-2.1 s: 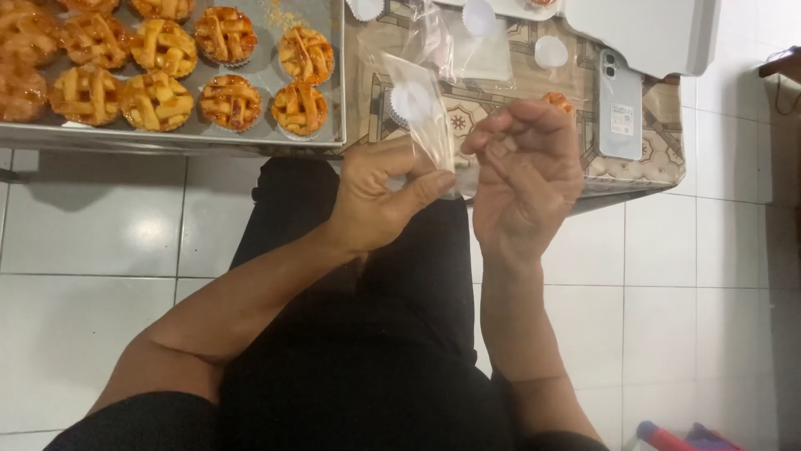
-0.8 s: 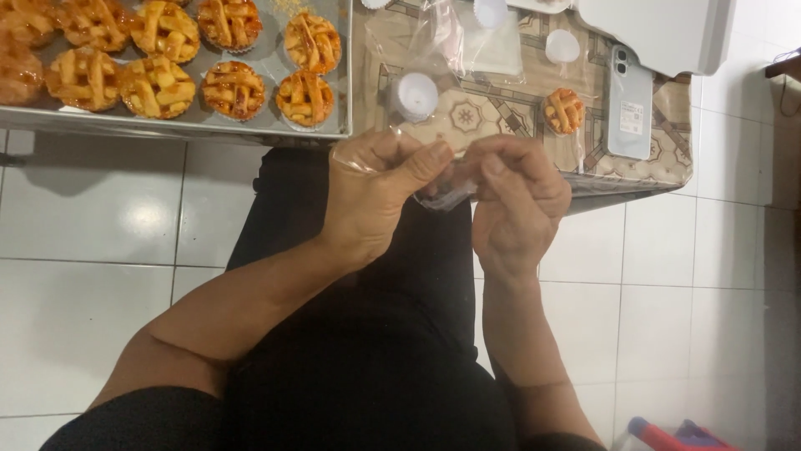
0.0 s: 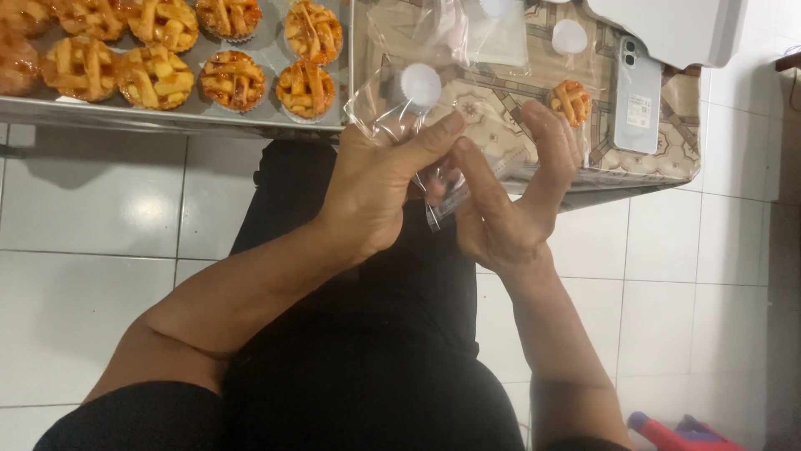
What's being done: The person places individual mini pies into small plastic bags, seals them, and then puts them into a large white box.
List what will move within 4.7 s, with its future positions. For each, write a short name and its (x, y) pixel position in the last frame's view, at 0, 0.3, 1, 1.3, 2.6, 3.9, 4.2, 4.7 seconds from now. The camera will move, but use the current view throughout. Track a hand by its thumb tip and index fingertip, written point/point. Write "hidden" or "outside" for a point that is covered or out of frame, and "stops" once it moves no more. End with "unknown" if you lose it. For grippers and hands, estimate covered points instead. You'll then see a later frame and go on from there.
small clear plastic bag: (407, 148) (435, 187) (422, 150) (419, 166) (422, 141) (478, 142) (498, 152) (512, 138)
left hand: (461, 123)/(443, 87) (430, 118)/(442, 148) (394, 93)/(428, 96) (435, 125)/(445, 126) (429, 90)/(463, 100) (495, 106)/(486, 84) (519, 121)/(506, 93) (519, 112)/(488, 85)
right hand: (489, 162)/(459, 141) (488, 162)/(469, 145) (436, 170)/(435, 128) (465, 164)/(458, 137) (416, 188)/(407, 144) (470, 188)/(459, 142) (519, 181)/(498, 147) (546, 167)/(525, 126)

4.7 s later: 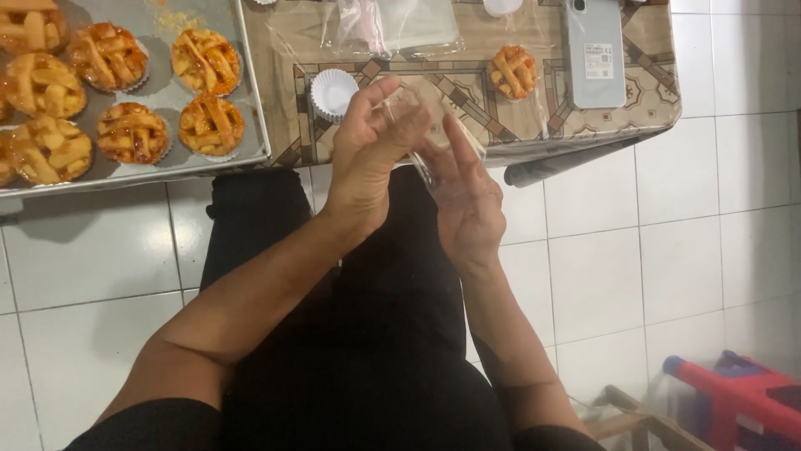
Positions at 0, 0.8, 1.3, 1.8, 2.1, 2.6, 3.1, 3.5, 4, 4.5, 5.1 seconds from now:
small clear plastic bag: (432, 138) (397, 130) (481, 81) (497, 83) (488, 79) (443, 102) (455, 130) (453, 139) (461, 146) (461, 148) (467, 154)
mini lattice pie in paper cup: (513, 71) (513, 71) (513, 71) (510, 69) (508, 63) (537, 94) (528, 139) (511, 159) (518, 160) (505, 162) (507, 160)
left hand: (421, 115)/(399, 81) (385, 67)/(386, 69) (453, 8)/(466, 26) (477, 12)/(485, 28) (481, 9)/(482, 20) (420, 30)/(429, 66) (439, 48)/(427, 80) (429, 58)/(437, 93) (445, 66)/(442, 102) (452, 56)/(452, 100) (460, 125)/(449, 131)
right hand: (473, 164)/(447, 119) (539, 99)/(552, 73) (539, 83)/(528, 92) (526, 67)/(527, 84) (517, 59)/(527, 77) (552, 101)/(563, 85) (538, 157)/(566, 131) (513, 178)/(542, 154) (523, 178)/(551, 155) (509, 180)/(537, 160) (522, 175)/(537, 146)

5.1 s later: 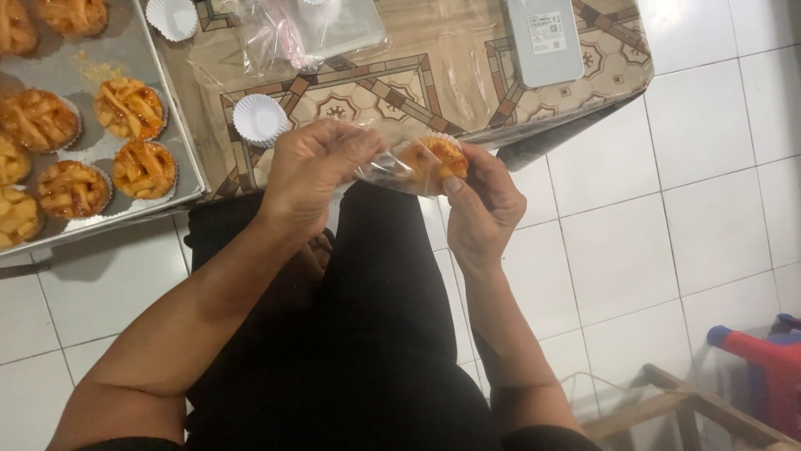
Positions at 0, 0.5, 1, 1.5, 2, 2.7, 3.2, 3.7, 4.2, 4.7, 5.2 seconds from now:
small clear plastic bag: (390, 163) (393, 165) (377, 184) (354, 189) (339, 201) (335, 233) (316, 246) (310, 246) (321, 248) (353, 271) (379, 271)
mini lattice pie in paper cup: (433, 163) (425, 163) (401, 180) (389, 175) (367, 181) (345, 207) (328, 220) (323, 221) (332, 227) (358, 254) (385, 261)
left hand: (375, 134)/(374, 140) (376, 157)/(376, 146) (346, 163)/(388, 165) (261, 133)/(381, 162) (257, 145)/(375, 157) (329, 189)/(352, 180) (323, 184)/(343, 185) (310, 159)/(336, 194) (314, 155)/(356, 197) (345, 189)/(365, 229) (392, 236)/(396, 234)
right hand: (451, 176)/(461, 143) (443, 174)/(453, 145) (426, 181)/(423, 151) (414, 173)/(414, 142) (373, 196)/(386, 141) (362, 182)/(349, 161) (364, 196)/(353, 165) (364, 209)/(354, 203) (372, 209)/(359, 222) (395, 228)/(386, 244) (412, 237)/(403, 246)

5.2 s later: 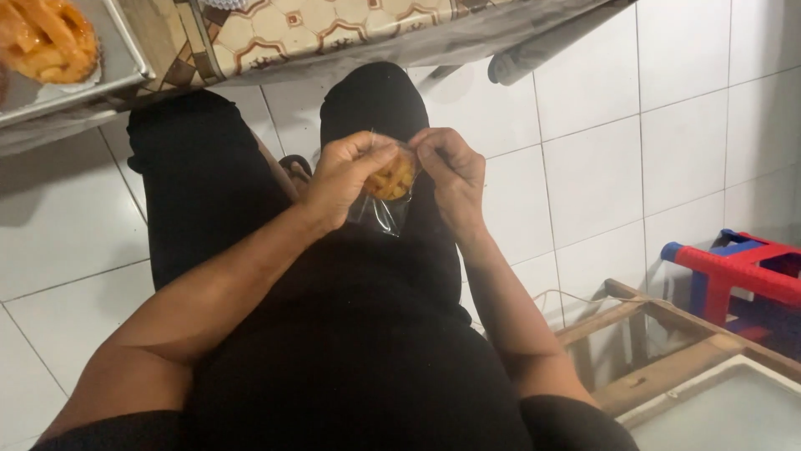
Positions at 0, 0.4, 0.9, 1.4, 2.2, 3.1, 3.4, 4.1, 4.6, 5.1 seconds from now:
small clear plastic bag: (383, 188) (381, 200) (388, 205) (384, 205) (381, 211) (381, 213) (381, 211) (386, 189) (450, 146) (423, 143)
mini lattice pie in paper cup: (390, 175) (385, 188) (391, 192) (388, 195) (385, 205) (382, 220) (381, 218) (388, 200) (435, 166) (412, 177)
left hand: (398, 145)/(399, 144) (397, 156)/(400, 160) (392, 154)/(400, 161) (392, 158)/(394, 166) (391, 160)/(390, 174) (392, 174)/(386, 180) (387, 170)/(386, 173) (371, 165)/(370, 169) (443, 189)/(408, 117) (406, 201)/(401, 125)
right hand: (421, 146)/(411, 156) (425, 143)/(415, 152) (411, 166)/(408, 170) (402, 173)/(406, 166) (408, 168)/(402, 171) (407, 166)/(403, 172) (410, 168)/(406, 170) (395, 210)/(408, 169) (442, 183)/(456, 133) (461, 241)/(501, 175)

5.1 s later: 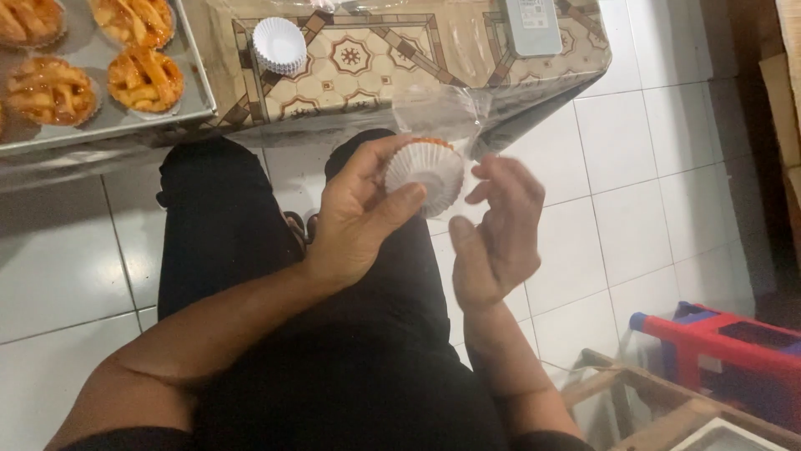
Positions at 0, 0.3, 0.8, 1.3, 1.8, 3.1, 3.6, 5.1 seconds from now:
small clear plastic bag: (432, 150) (433, 172) (422, 190) (422, 193) (421, 203) (411, 209) (406, 211) (416, 180)
mini lattice pie in paper cup: (423, 175) (421, 197) (416, 211) (419, 206) hidden hidden hidden (411, 186)
thin clear adhesive backing strip: hidden hidden hidden hidden hidden hidden (422, 192) (448, 149)
left hand: (419, 190)/(416, 141) (425, 193)/(430, 161) (411, 162)/(424, 163) (418, 178)/(434, 166) (411, 190)/(427, 188) (402, 193)/(418, 198) (395, 191)/(414, 194) (399, 167)/(411, 168)
right hand: (461, 216)/(488, 167) (469, 178)/(463, 154) (462, 184)/(451, 178) (435, 169)/(424, 160) (439, 172)/(430, 185) (434, 183)/(423, 198) (439, 182)/(430, 193) (489, 126)/(485, 128)

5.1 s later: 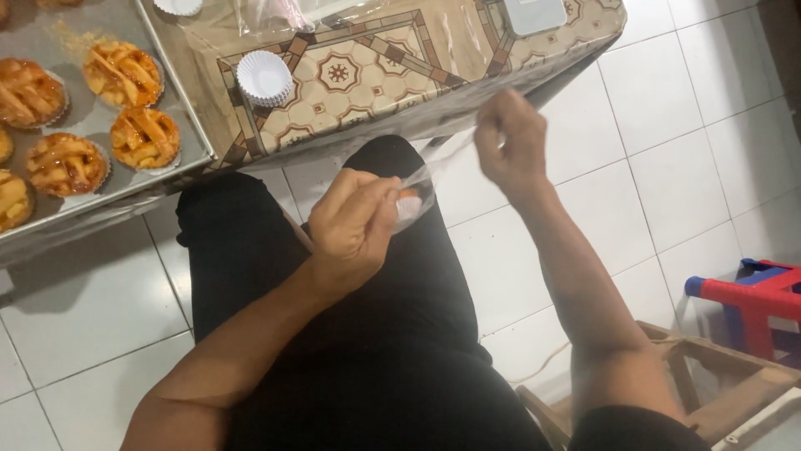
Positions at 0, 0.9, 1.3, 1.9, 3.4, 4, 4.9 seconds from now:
small clear plastic bag: (411, 200) (391, 171) (408, 201) (419, 208) (415, 227) stops
mini lattice pie in paper cup: (405, 207) (403, 215) (402, 218) (417, 216) (415, 228) stops
left hand: (390, 190)/(403, 188) (398, 192)/(403, 187) (391, 183)/(398, 177) (406, 190)/(402, 189) (403, 221)/(401, 232) (401, 226)/(398, 241) (401, 232)/(397, 242)
right hand: (489, 120)/(484, 123) (373, 220)/(393, 179) (403, 236)/(396, 191) (438, 191)/(417, 185) (441, 227)/(431, 240) (443, 229)/(435, 242) (424, 220)/(437, 236)

